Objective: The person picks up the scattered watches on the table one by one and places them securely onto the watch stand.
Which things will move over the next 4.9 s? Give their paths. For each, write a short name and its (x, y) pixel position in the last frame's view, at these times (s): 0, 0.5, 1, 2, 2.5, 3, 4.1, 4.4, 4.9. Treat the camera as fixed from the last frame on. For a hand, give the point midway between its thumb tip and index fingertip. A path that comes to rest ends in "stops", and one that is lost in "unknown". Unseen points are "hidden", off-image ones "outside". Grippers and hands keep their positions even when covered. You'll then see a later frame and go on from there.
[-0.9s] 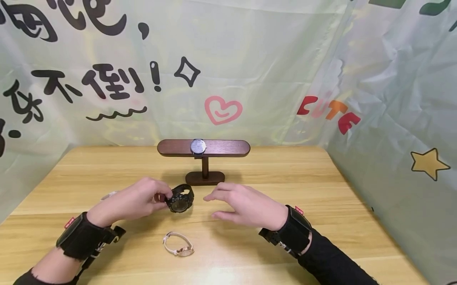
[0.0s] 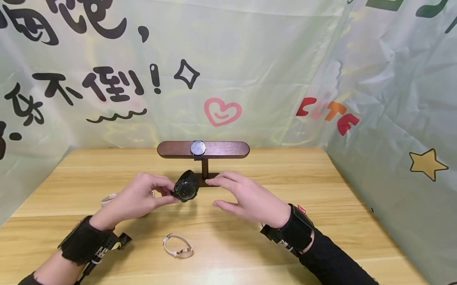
black digital sports watch: (186, 187) (192, 182) (197, 184) (205, 190) (206, 191) (207, 191) (219, 179) (220, 178) (225, 172)
left hand: (181, 202) (190, 199) (198, 202) (208, 210) (208, 211) (206, 211) (191, 187) (178, 169) (162, 147)
right hand: (213, 194) (212, 186) (211, 185) (210, 191) (211, 192) (212, 192) (222, 182) (223, 180) (229, 174)

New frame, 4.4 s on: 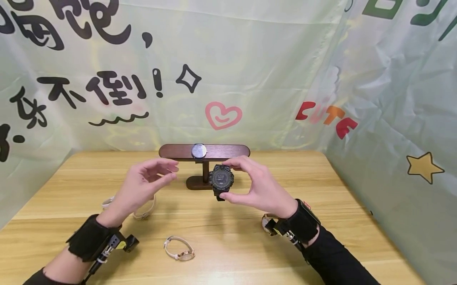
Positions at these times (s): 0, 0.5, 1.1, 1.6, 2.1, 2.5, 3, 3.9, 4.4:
black digital sports watch: (221, 180) (226, 174) (235, 165) (241, 160) (245, 157) (250, 154) (256, 151) (249, 152) (238, 152)
left hand: (180, 171) (164, 150) (167, 151) stops
right hand: (224, 182) (230, 176) (239, 167) (245, 162) (250, 159) (255, 156) (261, 152) (253, 153) (241, 154)

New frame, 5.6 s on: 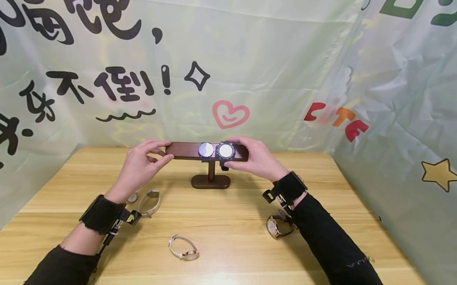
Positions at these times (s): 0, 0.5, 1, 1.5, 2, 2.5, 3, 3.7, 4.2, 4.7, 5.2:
left hand: (175, 150) (175, 150) (175, 150) (175, 150) (175, 151) (183, 155) (200, 173) (218, 196) (223, 205) (228, 214) (229, 215)
right hand: (229, 154) (227, 154) (227, 154) (234, 153) (253, 154) (275, 171) (282, 194) (286, 210) (285, 219) (283, 220) (280, 220)

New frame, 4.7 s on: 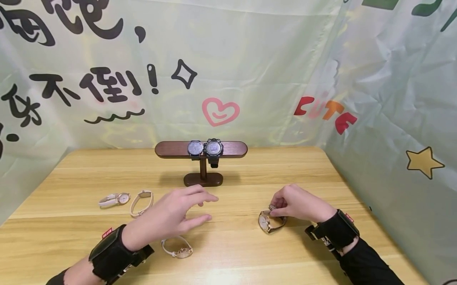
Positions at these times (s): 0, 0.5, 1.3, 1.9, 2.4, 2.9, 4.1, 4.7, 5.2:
rose gold watch with white dial and brown strap: (270, 221) (267, 219) (256, 202) (246, 191) (229, 187) (214, 186) (200, 187) (190, 179) (172, 164)
left hand: (218, 211) (219, 212) (218, 210) (218, 201) (215, 195) (211, 189) (206, 187) (197, 178) (177, 164)
right hand: (274, 215) (271, 215) (262, 198) (254, 187) (239, 180) (222, 178) (208, 176) (216, 167) (233, 154)

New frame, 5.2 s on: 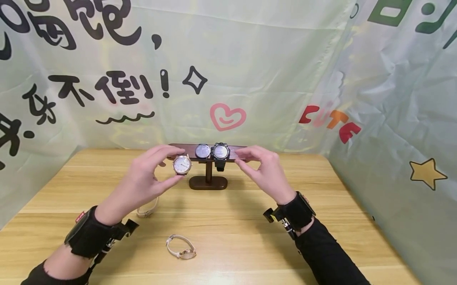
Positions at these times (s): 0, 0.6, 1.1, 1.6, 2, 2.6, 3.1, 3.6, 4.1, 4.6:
rose gold watch with white dial and brown strap: (182, 165) (167, 156) (158, 152) (156, 150) (159, 149) (167, 149) (171, 149) (176, 150) (184, 150) (187, 151)
left hand: (186, 165) (172, 157) (163, 153) (162, 152) (166, 151) (172, 151) (175, 151) (181, 152) (188, 152) (192, 152)
right hand: (240, 158) (250, 154) stops

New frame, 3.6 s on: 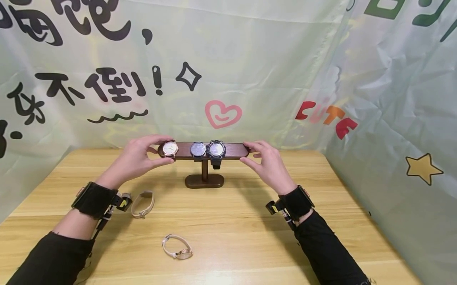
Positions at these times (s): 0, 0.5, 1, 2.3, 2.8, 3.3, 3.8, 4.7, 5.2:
rose gold watch with white dial and brown strap: (170, 149) (178, 149) stops
left hand: (175, 151) (183, 151) (187, 150) (186, 150) (183, 151) (174, 152) (164, 158) (147, 185) (142, 194)
right hand: (246, 151) (246, 152) (246, 151) (246, 152) (247, 152) (246, 151) (241, 153) (223, 173) (211, 187)

